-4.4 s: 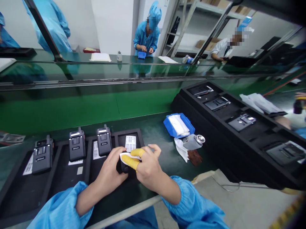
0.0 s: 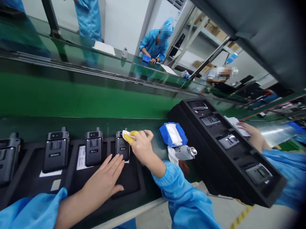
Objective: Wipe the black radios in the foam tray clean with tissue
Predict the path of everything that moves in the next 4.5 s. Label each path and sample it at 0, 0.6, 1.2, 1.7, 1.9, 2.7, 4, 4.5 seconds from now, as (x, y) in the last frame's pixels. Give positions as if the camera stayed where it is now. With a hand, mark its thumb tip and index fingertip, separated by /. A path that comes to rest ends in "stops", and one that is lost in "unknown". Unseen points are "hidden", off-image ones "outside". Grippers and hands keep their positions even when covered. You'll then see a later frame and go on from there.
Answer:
folded white tissue: (126, 134) (125, 134) (129, 132) (126, 132) (133, 130) (131, 134) (132, 143) (124, 148)
left hand: (122, 185)/(125, 164) (123, 180)/(125, 164) (123, 178)/(126, 163) (123, 177)/(126, 162) (123, 178)/(126, 163) (122, 177)/(126, 162) (122, 180)/(125, 166) (123, 181)/(125, 166)
right hand: (131, 139)/(127, 140) (129, 138)/(126, 140) (134, 138)/(133, 142) (130, 137)/(128, 138) (137, 134)/(134, 137) (135, 140)/(133, 144) (138, 148)/(134, 149) (129, 155)/(127, 155)

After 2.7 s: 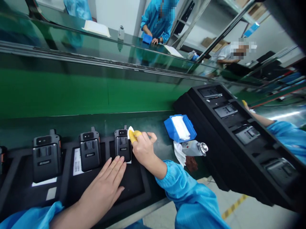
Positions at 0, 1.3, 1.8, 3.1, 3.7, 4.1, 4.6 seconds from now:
folded white tissue: (131, 132) (132, 142) (124, 149) (124, 152) (121, 130) (133, 129) (124, 132)
right hand: (136, 138)/(134, 142) (139, 148)/(135, 149) (129, 156)/(127, 157) (132, 155)/(127, 158) (128, 133)/(126, 135) (138, 133)/(135, 135) (129, 136)/(127, 137)

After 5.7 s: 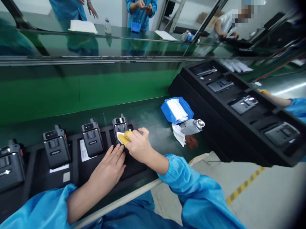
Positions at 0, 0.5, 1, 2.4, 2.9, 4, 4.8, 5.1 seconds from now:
folded white tissue: (120, 137) (187, 120) (198, 120) (87, 132) (96, 128) (89, 130) (94, 131) (94, 130)
right hand: (127, 141)/(127, 143) (193, 130)/(187, 129) (205, 129)/(199, 127) (93, 135)/(89, 135) (103, 133)/(105, 136) (94, 132)/(93, 133) (99, 133)/(97, 134) (97, 132)/(94, 133)

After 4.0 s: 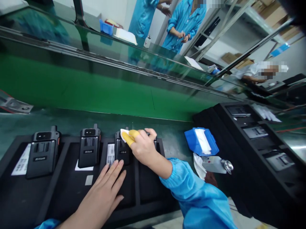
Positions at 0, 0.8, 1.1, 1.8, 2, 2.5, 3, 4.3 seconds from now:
folded white tissue: (124, 134) (128, 136) (129, 135) (120, 133) (127, 133) (131, 133) (128, 132) (123, 161)
left hand: (123, 188)/(126, 172) (123, 189)/(126, 172) (123, 189)/(126, 172) (122, 188)/(126, 173) (122, 189)/(126, 173) (122, 189)/(126, 173) (122, 190)/(126, 174) (121, 196)/(118, 206)
right hand: (129, 138)/(127, 137) (133, 139)/(129, 140) (132, 139)/(128, 138) (125, 139)/(124, 140) (132, 140)/(132, 143) (138, 140)/(135, 142) (132, 137)/(132, 140) (133, 164)/(127, 166)

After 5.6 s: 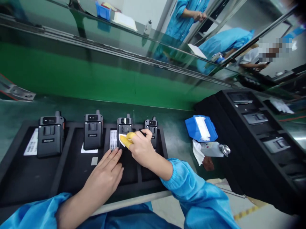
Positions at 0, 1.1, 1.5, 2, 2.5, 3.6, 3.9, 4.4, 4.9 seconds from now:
folded white tissue: (122, 139) (109, 125) (94, 119) (98, 122) (95, 119) (101, 120) (107, 117) (107, 120) (104, 109)
left hand: (122, 167)/(122, 165) (94, 170)/(98, 156) (90, 168)/(97, 155) (90, 167)/(98, 155) (92, 168)/(99, 157) (94, 168)/(99, 157) stops
right hand: (127, 144)/(127, 147) (120, 129)/(111, 128) (99, 124)/(96, 124) (104, 125)/(102, 125) (98, 125)/(99, 127) (105, 125)/(108, 129) (111, 121)/(113, 127) (113, 124)/(113, 126) (107, 112)/(109, 115)

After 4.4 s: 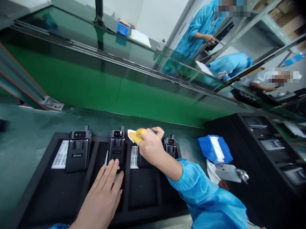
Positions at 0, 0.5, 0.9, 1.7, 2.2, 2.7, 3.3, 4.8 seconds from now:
folded white tissue: (131, 134) (129, 122) (124, 130) (118, 131) (120, 151) (124, 153) (92, 140) (76, 137)
left hand: (122, 187)/(123, 174) (122, 187)/(123, 174) (120, 187)/(123, 175) (119, 188)/(122, 176) (120, 189)/(123, 177) (119, 190)/(122, 178) (85, 195)/(86, 177) (80, 192)/(86, 178)
right hand: (137, 138)/(136, 141) (133, 127)/(132, 129) (132, 134)/(132, 136) (124, 134)/(123, 135) (123, 159)/(124, 160) (132, 160)/(130, 163) (99, 145)/(97, 145) (82, 142)/(86, 144)

